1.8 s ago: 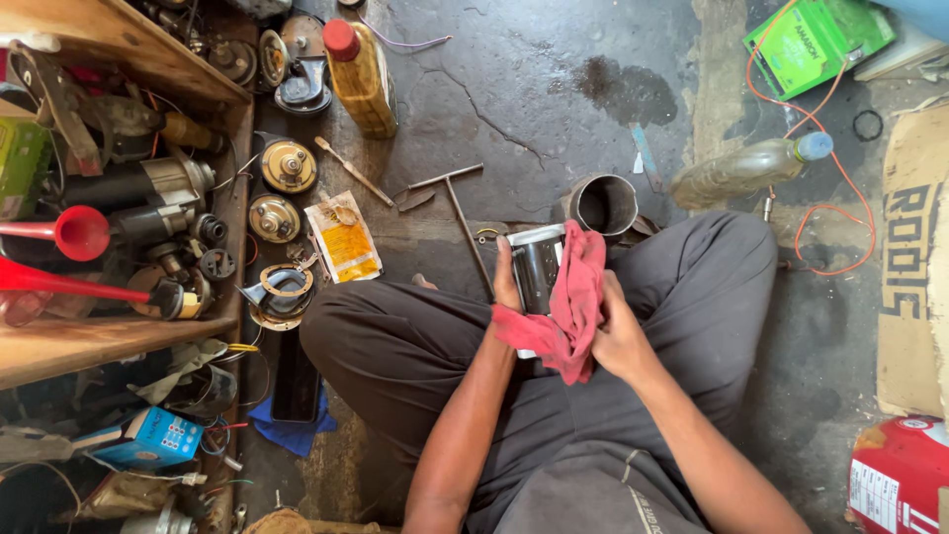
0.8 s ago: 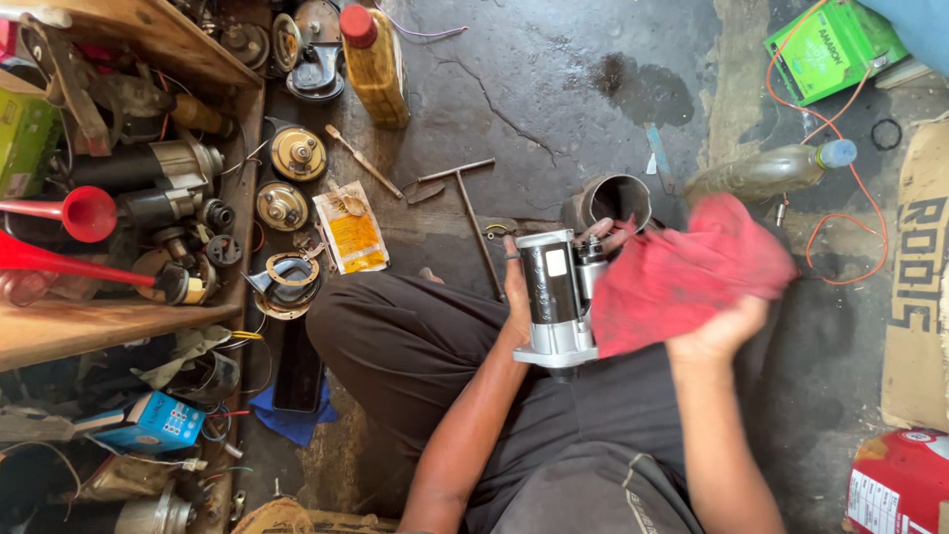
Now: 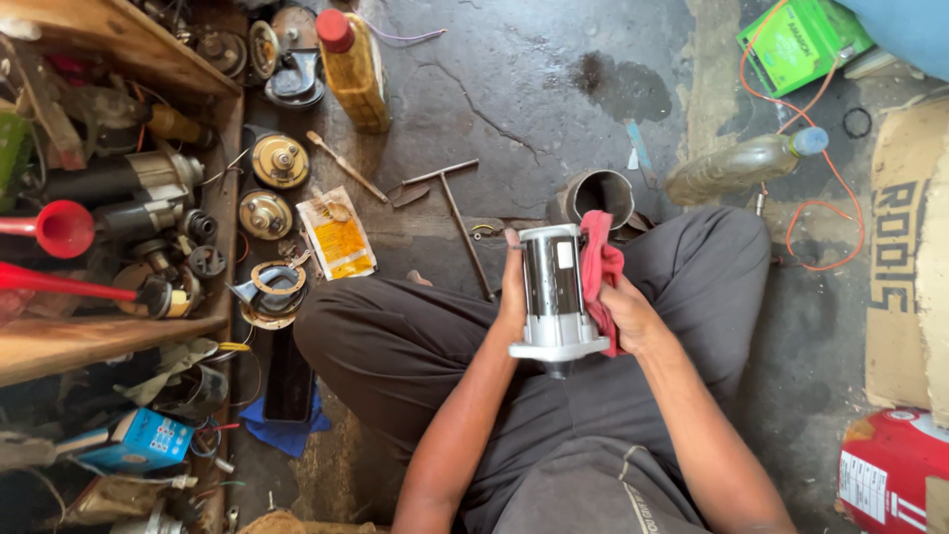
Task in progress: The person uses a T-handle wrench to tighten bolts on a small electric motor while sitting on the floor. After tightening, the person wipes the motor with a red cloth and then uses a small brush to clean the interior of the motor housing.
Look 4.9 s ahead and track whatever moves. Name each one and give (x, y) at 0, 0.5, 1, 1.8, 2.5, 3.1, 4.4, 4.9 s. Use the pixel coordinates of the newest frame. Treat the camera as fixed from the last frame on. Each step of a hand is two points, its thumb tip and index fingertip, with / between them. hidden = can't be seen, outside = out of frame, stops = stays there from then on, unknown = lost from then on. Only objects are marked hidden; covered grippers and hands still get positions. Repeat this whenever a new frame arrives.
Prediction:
black and silver starter motor: (556, 294) (573, 294) (572, 296) (559, 304) (543, 309) (545, 308) (583, 311) (637, 208)
red cloth: (599, 273) (632, 259) (625, 270) (620, 311) (598, 281) (598, 289) (609, 248) (848, 403)
left hand: (511, 232)/(561, 245) (568, 267)/(575, 256) (569, 283)/(572, 258) (546, 283)/(572, 253) (515, 278)/(562, 252) (523, 292)/(580, 249) (601, 318)/(590, 268) (649, 239)/(647, 166)
right hand: (580, 265)/(569, 243) (625, 238)/(599, 246) (630, 229)/(591, 231) (598, 330)/(604, 293) (565, 289)/(572, 252) (572, 307)/(574, 262) (613, 290)/(628, 239) (790, 406)/(795, 369)

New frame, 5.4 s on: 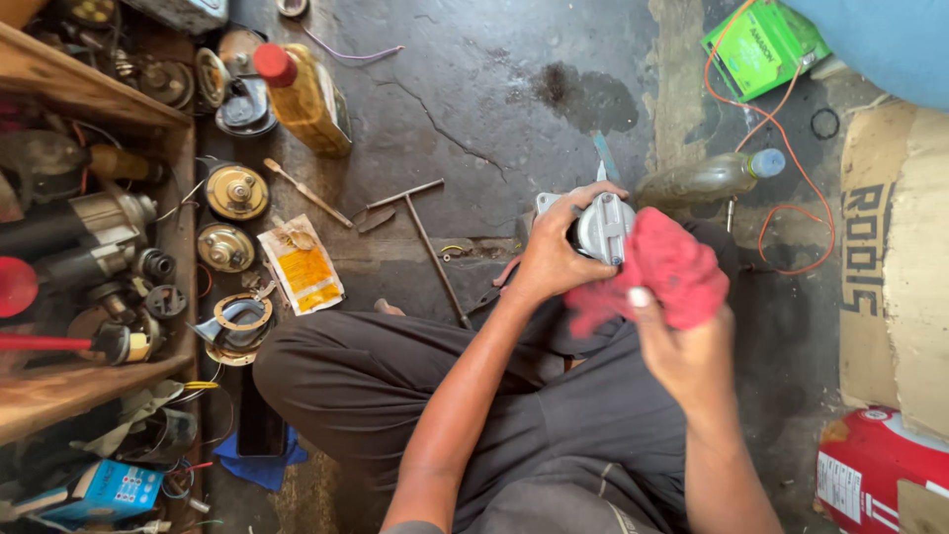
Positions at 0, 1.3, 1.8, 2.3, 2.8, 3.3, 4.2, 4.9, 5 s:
black and silver starter motor: (602, 230) (597, 241) (587, 217) (585, 217) (613, 220) (606, 224) (592, 215) (537, 214) (539, 212)
red cloth: (664, 271) (623, 197) (622, 236) (606, 238) (720, 319) (644, 284) (637, 301) (600, 233) (590, 241)
left hand: (614, 260)/(614, 194) (615, 263)/(602, 206) (618, 241)/(613, 192) (614, 233)/(611, 188) (608, 257)/(633, 180) (614, 287)/(558, 196) (601, 247)/(573, 177) (528, 234)/(521, 187) (523, 223)/(519, 192)
right hand: (640, 290)/(648, 261) (617, 234)/(629, 189) (597, 272)/(623, 228) (595, 268)/(611, 235) (791, 293)/(787, 281) (654, 217)/(645, 207) (678, 265)/(666, 236) (582, 243)/(597, 243) (573, 260)/(582, 252)

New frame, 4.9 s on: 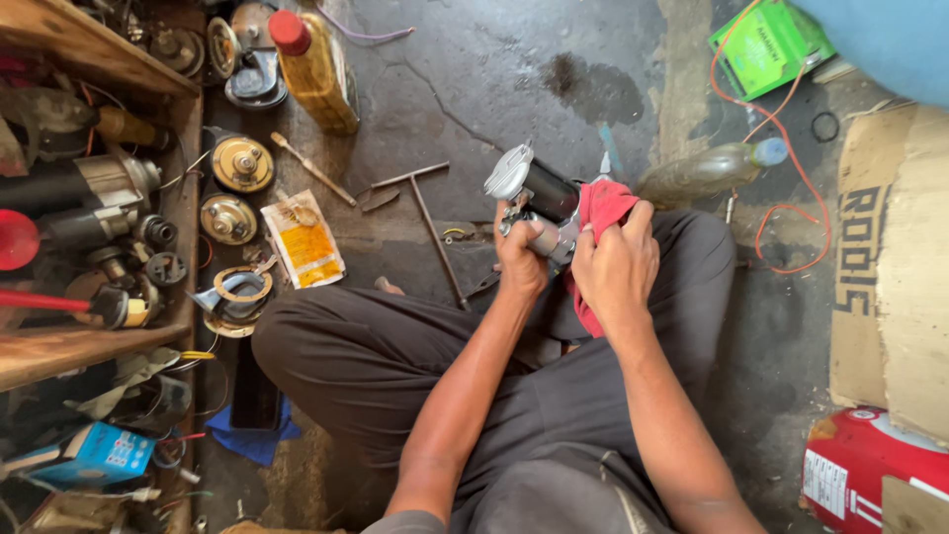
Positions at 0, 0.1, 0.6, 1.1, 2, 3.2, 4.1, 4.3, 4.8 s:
red cloth: (602, 223) (591, 230) (591, 244) (575, 247) (574, 266) (588, 187) (609, 215) (629, 219) (631, 254)
left hand: (531, 220)/(525, 174) (526, 210)/(523, 180) (521, 213)/(523, 185) (545, 225)/(541, 186) (519, 210)/(532, 198) (502, 214)/(523, 183) (530, 177)/(532, 149) (525, 190)/(531, 144) (517, 226)/(513, 159)
right hand: (583, 232)/(598, 233) (574, 249)/(583, 242) (582, 263)/(596, 258) (565, 236)/(560, 223) (561, 277)/(572, 267) (601, 150)/(585, 139) (699, 160)/(649, 157) (728, 182)/(698, 154) (661, 247)/(660, 224)

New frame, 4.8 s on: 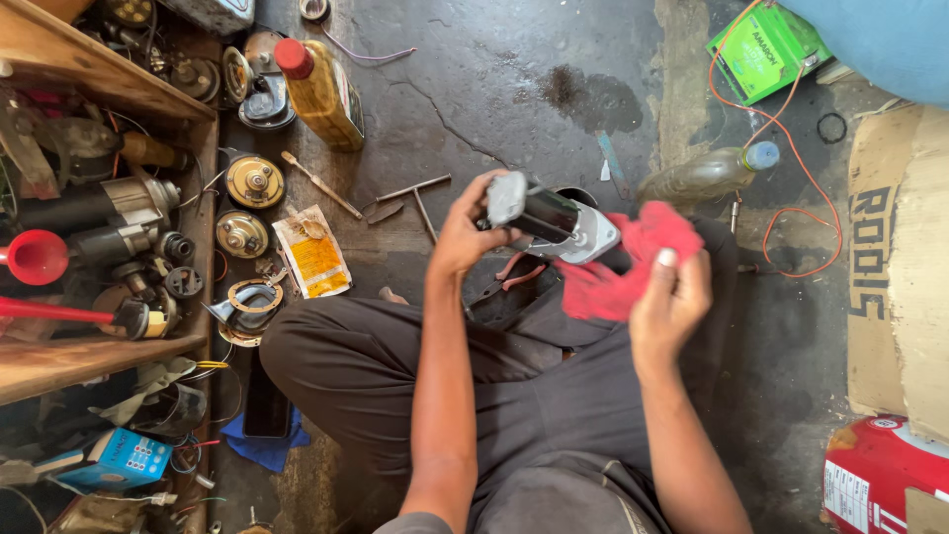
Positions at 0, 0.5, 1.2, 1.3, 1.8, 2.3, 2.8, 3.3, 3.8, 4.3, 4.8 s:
black and silver starter motor: (546, 220) (531, 236) (528, 236) (524, 235) (531, 236) (530, 236) (536, 241) (539, 245) (559, 223) (577, 219) (580, 209)
red cloth: (630, 260) (585, 203) (574, 225) (581, 220) (584, 229) (581, 234) (593, 262) (583, 295) (590, 282) (611, 249) (604, 257)
left hand: (518, 235)/(513, 169) (497, 235)/(498, 185) (507, 216)/(504, 198) (503, 216)/(501, 198) (510, 217)/(508, 198) (508, 220)/(508, 199) (515, 223)/(514, 201) (508, 225)/(510, 202) (534, 211)/(527, 181) (572, 193)/(553, 177) (571, 180)/(550, 171)
right hand: (659, 252)/(658, 230) (574, 249)/(576, 219) (571, 257)/(577, 230) (564, 287)/(572, 255) (574, 280)/(584, 254) (577, 275)/(584, 247) (633, 245)/(626, 241) (583, 227)/(582, 228) (618, 215)/(606, 196) (604, 270)/(620, 251) (602, 250)/(615, 233)

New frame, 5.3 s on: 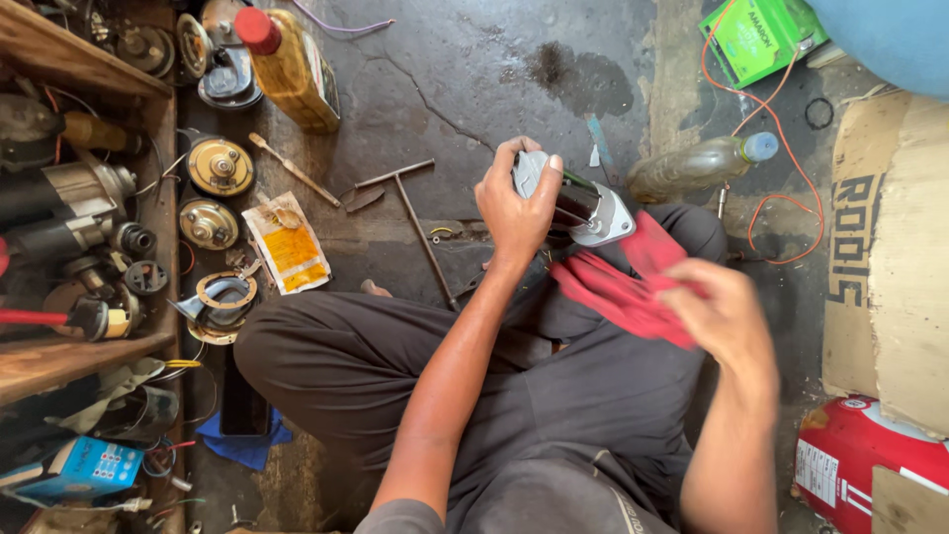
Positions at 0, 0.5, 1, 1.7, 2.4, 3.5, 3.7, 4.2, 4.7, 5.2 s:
black and silver starter motor: (575, 199) (571, 198) (577, 199) (568, 204) (549, 230) (556, 235) (538, 228) (545, 244) (561, 250) (563, 259)
red cloth: (633, 285) (598, 245) (620, 290) (608, 264) (596, 286) (600, 314) (631, 297) (592, 278) (670, 283) (658, 312)
left hand: (553, 158)/(534, 151) (558, 159)/(537, 151) (558, 159)/(536, 151) (548, 180)/(529, 163) (509, 217)/(513, 189) (504, 227)/(513, 195) (478, 221)/(500, 189) (489, 236)/(513, 203) (494, 243)/(520, 205) (495, 244)/(523, 209)
right hand: (652, 292)/(651, 277) (586, 235)/(605, 227) (639, 267)/(651, 258) (634, 187)/(620, 185) (608, 234)/(615, 233) (602, 310)/(601, 308) (682, 291)/(679, 285) (604, 248)/(611, 231) (761, 245)/(743, 233) (640, 299)/(658, 264)

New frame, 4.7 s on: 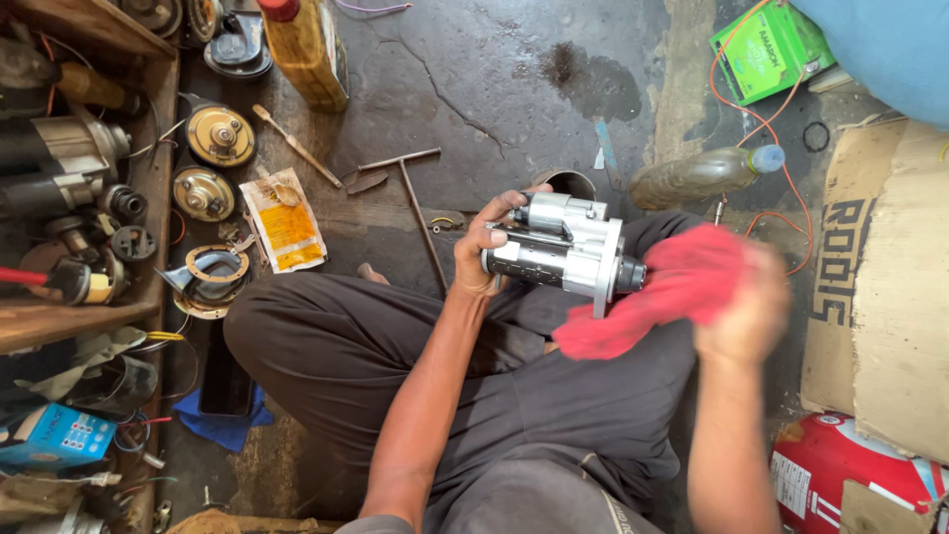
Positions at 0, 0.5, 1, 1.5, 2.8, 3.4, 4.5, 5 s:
black and silver starter motor: (560, 249) (563, 257) (557, 255) (544, 251) (578, 247) (562, 231) (598, 223) (555, 229)
red cloth: (664, 289) (655, 315) (631, 325) (645, 257) (672, 265) (642, 229) (558, 225) (596, 223)
left hand: (494, 237)/(523, 201) (496, 238)/(526, 205) (494, 236)/(524, 203) (485, 229)/(514, 200) (518, 240)/(545, 203) (518, 242)/(527, 199) (520, 212)/(536, 184) (525, 211)/(535, 180)
right hand: (756, 258)/(739, 245) (638, 301)/(659, 267) (625, 295)/(643, 270) (647, 298)/(685, 256) (646, 271)/(671, 229) (581, 283)/(629, 230) (511, 279)/(528, 257) (552, 271)/(568, 253)

